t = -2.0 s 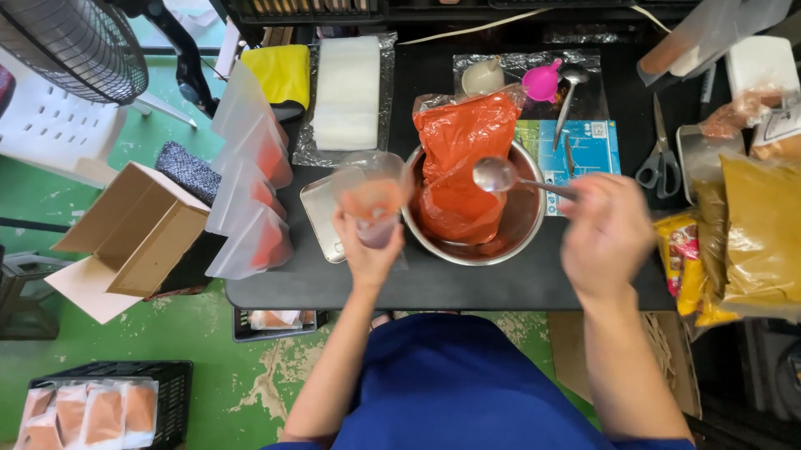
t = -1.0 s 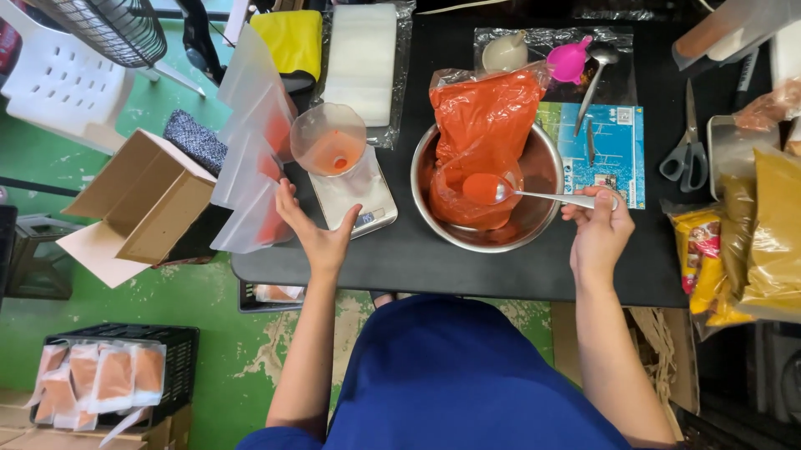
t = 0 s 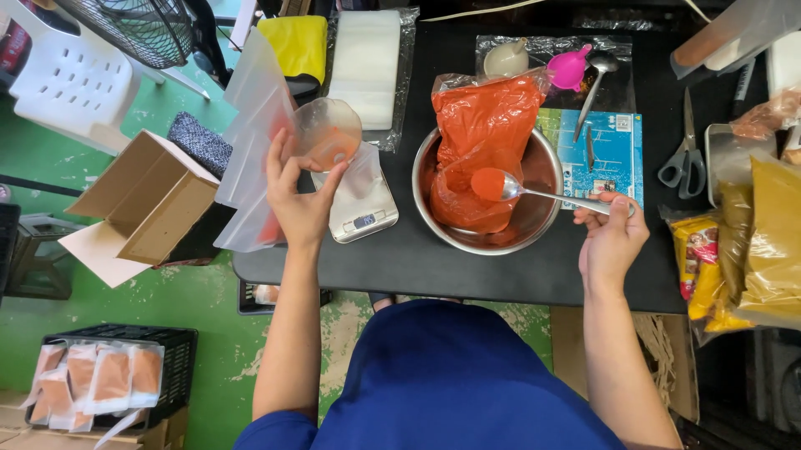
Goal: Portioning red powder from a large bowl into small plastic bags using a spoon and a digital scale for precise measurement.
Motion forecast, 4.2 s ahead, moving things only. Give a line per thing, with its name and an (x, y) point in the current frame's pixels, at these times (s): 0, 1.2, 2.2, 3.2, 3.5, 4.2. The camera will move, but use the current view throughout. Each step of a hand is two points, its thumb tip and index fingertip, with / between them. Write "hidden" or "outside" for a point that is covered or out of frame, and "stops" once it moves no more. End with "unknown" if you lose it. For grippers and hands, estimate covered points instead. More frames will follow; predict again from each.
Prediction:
long metal spoon: (544, 195) (345, 162) (488, 194) (512, 120) (374, 159) (552, 174)
right hand: (622, 200)/(604, 198) (390, 181)/(380, 169) (530, 180)/(514, 187) (608, 104)/(592, 112) (413, 164)/(395, 166) (606, 151)/(581, 167)

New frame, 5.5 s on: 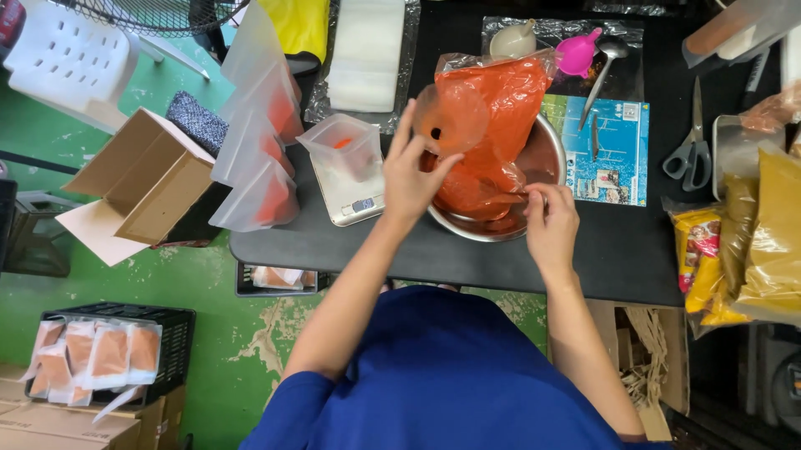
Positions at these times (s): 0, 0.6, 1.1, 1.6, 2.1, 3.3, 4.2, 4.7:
long metal spoon: (516, 195) (521, 175) stops
frosted plastic pouch: (343, 146) (311, 145) (318, 199) (298, 228) (275, 268) (232, 195) (189, 324) (216, 270)
bunch of filled powder pouches: (258, 131) (258, 131) (258, 131) (258, 131) (258, 131) (259, 126) (200, 256) (241, 222)
left hand: (462, 151)/(435, 151) (409, 205)/(388, 175) (335, 196)/(319, 169) (304, 182)/(322, 194) (261, 224)/(279, 228) (239, 169)/(244, 169) (187, 312)/(195, 312) (252, 289)/(250, 280)
right hand: (536, 191)/(529, 188) (319, 150)/(303, 100) (319, 183)/(335, 180) (332, 176)/(347, 183) (343, 212)/(348, 214) (269, 128)/(283, 120) (215, 277)/(220, 267) (267, 258)/(262, 249)

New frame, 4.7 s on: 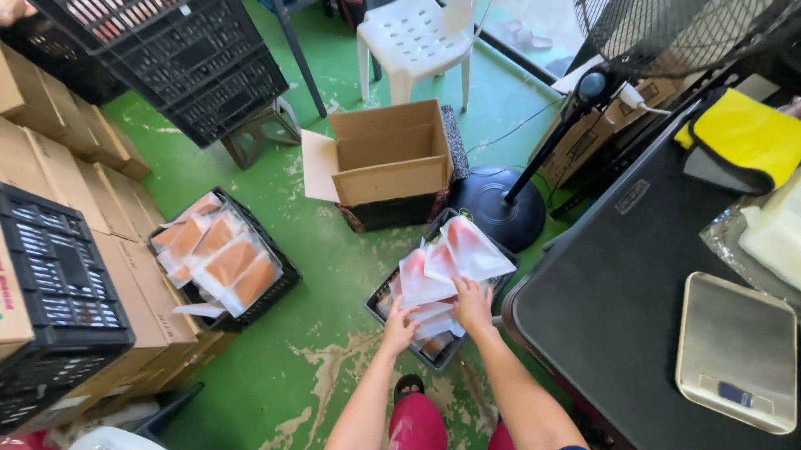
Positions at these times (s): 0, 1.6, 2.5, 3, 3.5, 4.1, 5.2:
bunch of filled powder pouches: (468, 251) (446, 275) stops
left hand: (417, 319)/(422, 309) (793, 189)/(785, 193) outside outside outside outside outside
right hand: (451, 301)/(451, 287) outside outside outside outside outside outside

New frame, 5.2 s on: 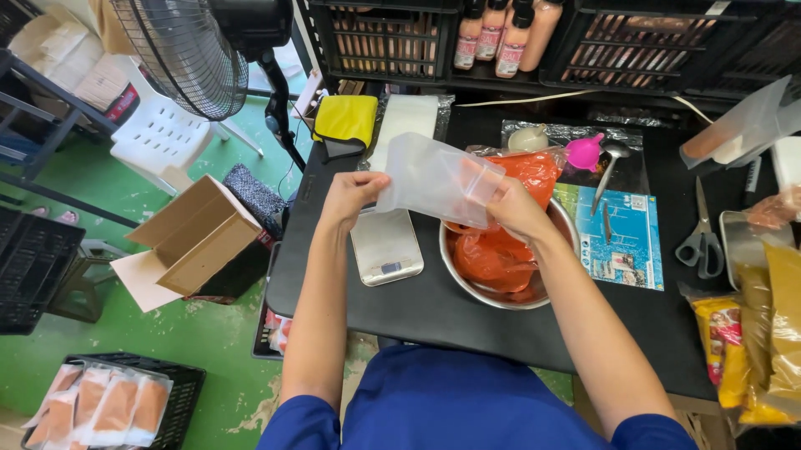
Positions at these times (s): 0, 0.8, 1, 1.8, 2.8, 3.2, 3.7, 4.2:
translucent plastic funnel: hidden hidden hidden hidden (466, 173) (427, 199) (433, 205) (432, 206)
frosted plastic pouch: (438, 180) (392, 188) (390, 187) (398, 198) (412, 210) (406, 232) (412, 236) (407, 230)
left hand: (391, 179)/(389, 173) (341, 195)/(343, 189) (329, 185)/(326, 175) (337, 185)/(329, 182) (425, 244)/(404, 172) (428, 243)/(400, 174) (436, 252)/(412, 181) (427, 253)/(407, 181)
right hand: (465, 207)/(453, 172) (413, 201)/(413, 166) (416, 203)/(418, 171) (429, 208)/(432, 188) (456, 207)/(458, 201) (529, 257)/(568, 242) (522, 264)/(523, 263) (564, 279)/(552, 272)

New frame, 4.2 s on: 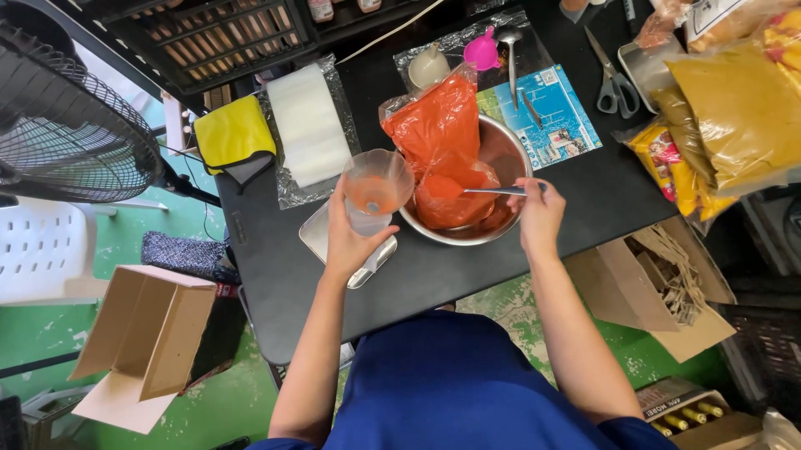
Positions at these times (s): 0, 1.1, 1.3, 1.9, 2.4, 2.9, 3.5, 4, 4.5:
long metal spoon: (486, 190) (420, 204) (470, 182) (456, 188) (487, 182) (507, 180) (477, 182) (479, 195) (502, 179)
translucent plastic funnel: (378, 183) (397, 180) (369, 181) (333, 198) (330, 195) (334, 196) (337, 200) (356, 185) (379, 182)
frosted plastic pouch: (369, 220) (386, 214) (363, 217) (332, 230) (327, 230) (335, 231) (336, 232) (343, 221) (360, 217)
left hand: (399, 231)/(341, 172) (414, 223)/(367, 168) (392, 216)/(336, 175) (362, 230)/(293, 190) (351, 228)/(298, 185) (362, 238)/(300, 187) (362, 232)/(310, 184) (368, 228)/(322, 174) (376, 229)/(339, 176)
right hand: (529, 183)/(516, 182) (447, 224)/(439, 218) (513, 216)/(504, 208) (374, 204)/(379, 170) (504, 177)/(502, 169) (514, 169)/(537, 142) (486, 181)/(485, 180) (527, 183)/(513, 184) (568, 170)/(554, 168)

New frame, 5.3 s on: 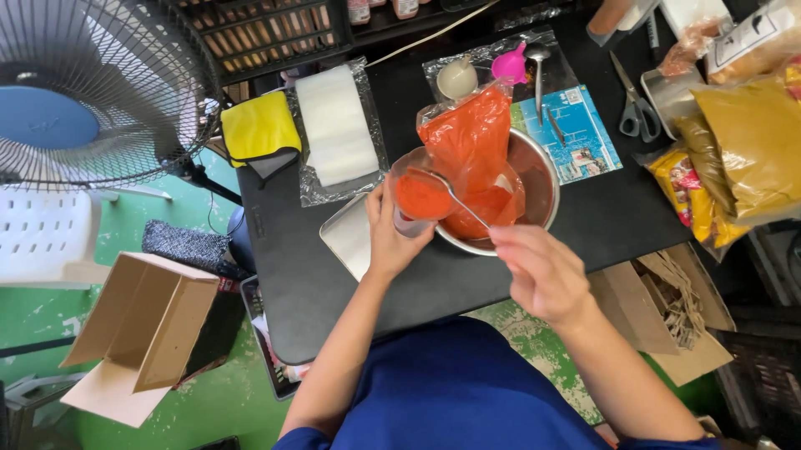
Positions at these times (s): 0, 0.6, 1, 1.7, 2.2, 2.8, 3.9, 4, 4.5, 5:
long metal spoon: (464, 207) (499, 199) (505, 208) (533, 195) (530, 170) (466, 214) (518, 331) (529, 357) (553, 349) (464, 239)
translucent plastic funnel: (423, 185) (387, 192) (397, 189) (418, 188) (438, 189) (416, 189) (356, 227) stops
frosted plastic pouch: (409, 222) (379, 229) (384, 226) (394, 222) (408, 218) (397, 223) (371, 249) stops
silver digital scale: (355, 239) (355, 239) (355, 239) (355, 239) (355, 239) (355, 239) (375, 243) (373, 243) (366, 251) (365, 259)
left hand: (435, 226)/(390, 173) (406, 227)/(351, 182) (410, 227)/(359, 178) (413, 231)/(374, 176) (421, 235)/(386, 179) (420, 227)/(379, 176) (358, 267)/(352, 267) (357, 268)/(351, 269) (344, 274)/(340, 275) (319, 262)/(310, 247)
right hand: (501, 254)/(491, 246) (506, 197)/(507, 198) (543, 195)/(532, 198) (603, 193)/(590, 188) (616, 161)/(599, 160) (503, 250)/(486, 235) (548, 364)/(545, 379) (585, 421)/(575, 428) (669, 429)/(630, 415) (448, 197)/(433, 202)

